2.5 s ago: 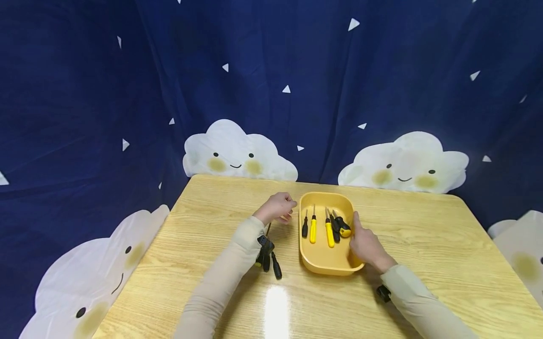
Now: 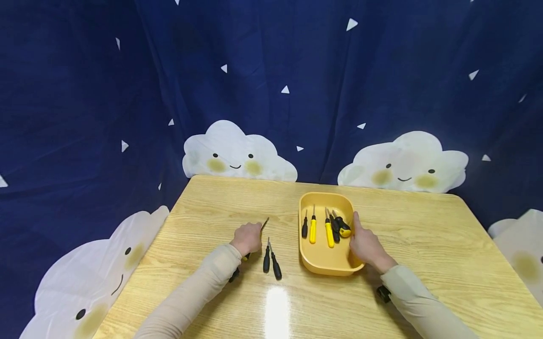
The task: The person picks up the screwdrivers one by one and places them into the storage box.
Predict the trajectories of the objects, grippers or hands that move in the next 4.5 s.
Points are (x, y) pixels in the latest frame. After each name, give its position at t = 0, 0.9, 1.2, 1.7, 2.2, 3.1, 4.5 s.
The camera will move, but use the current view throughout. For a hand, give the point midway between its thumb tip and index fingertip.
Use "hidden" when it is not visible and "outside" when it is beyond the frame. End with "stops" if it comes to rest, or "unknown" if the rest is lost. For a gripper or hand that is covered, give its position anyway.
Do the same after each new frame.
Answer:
large black and yellow screwdriver: (252, 248) (262, 231) (273, 226) (293, 221) (314, 216) (329, 220) (330, 228)
left hand: (262, 235) (272, 223) (281, 218) (300, 209) (320, 205) (333, 209) (336, 221)

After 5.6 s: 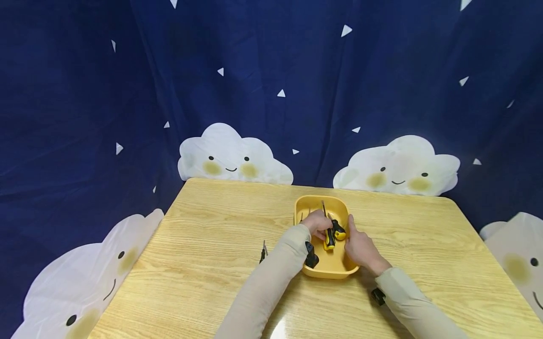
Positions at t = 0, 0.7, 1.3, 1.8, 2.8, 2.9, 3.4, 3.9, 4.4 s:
left hand: (332, 225) (327, 216) (328, 210) (314, 203) (281, 218) (279, 223) (275, 239) (265, 250) (262, 249)

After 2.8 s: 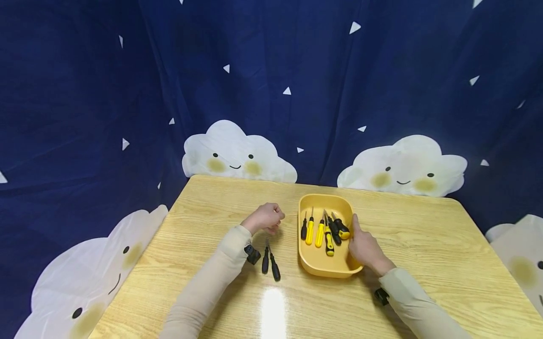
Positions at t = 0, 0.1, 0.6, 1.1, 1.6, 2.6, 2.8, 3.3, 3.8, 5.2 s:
small black screwdriver: (266, 259) (266, 259) (266, 259) (266, 261) (264, 259) (251, 253) (252, 251) (261, 239) (282, 229) (325, 218)
left hand: (285, 216) (283, 221) (279, 237) (269, 248) (265, 247) (265, 237) (265, 232) (273, 219) (290, 212) (328, 207)

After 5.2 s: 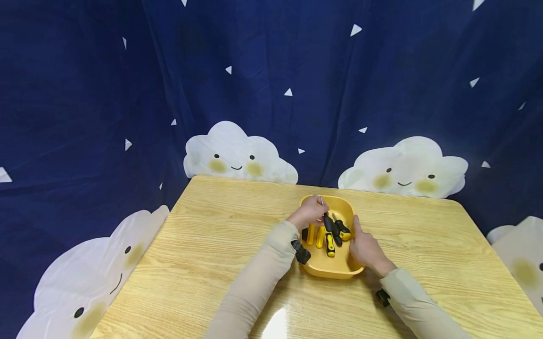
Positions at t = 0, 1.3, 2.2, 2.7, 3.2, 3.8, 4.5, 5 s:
small black screwdriver: (326, 218) (334, 226) stops
left hand: (329, 208) (335, 217) (338, 223) (336, 222) (334, 221) (335, 212) (321, 206) (302, 212)

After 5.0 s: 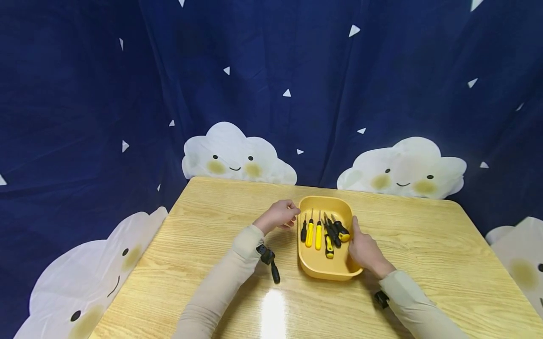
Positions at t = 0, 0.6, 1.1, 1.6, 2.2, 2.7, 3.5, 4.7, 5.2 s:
black screwdriver: (274, 269) (274, 269) (274, 268) (273, 268) (269, 260) (269, 251) (281, 231) (306, 215) (320, 217)
left hand: (301, 213) (285, 236) (278, 256) (278, 261) (275, 253) (277, 247) (289, 223) (311, 206) (325, 208)

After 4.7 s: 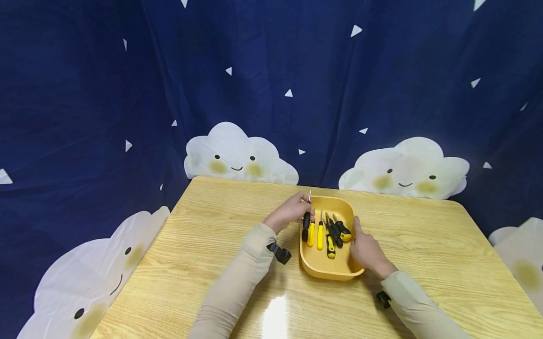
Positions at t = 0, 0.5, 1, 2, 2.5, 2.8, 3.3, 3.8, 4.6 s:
black screwdriver: (307, 215) (321, 217) (329, 221) (332, 226) (330, 228) (329, 229) (328, 232) (327, 232) (322, 236)
left hand: (313, 205) (327, 207) (333, 212) (336, 215) (334, 218) (333, 221) (331, 224) (329, 222) (336, 217)

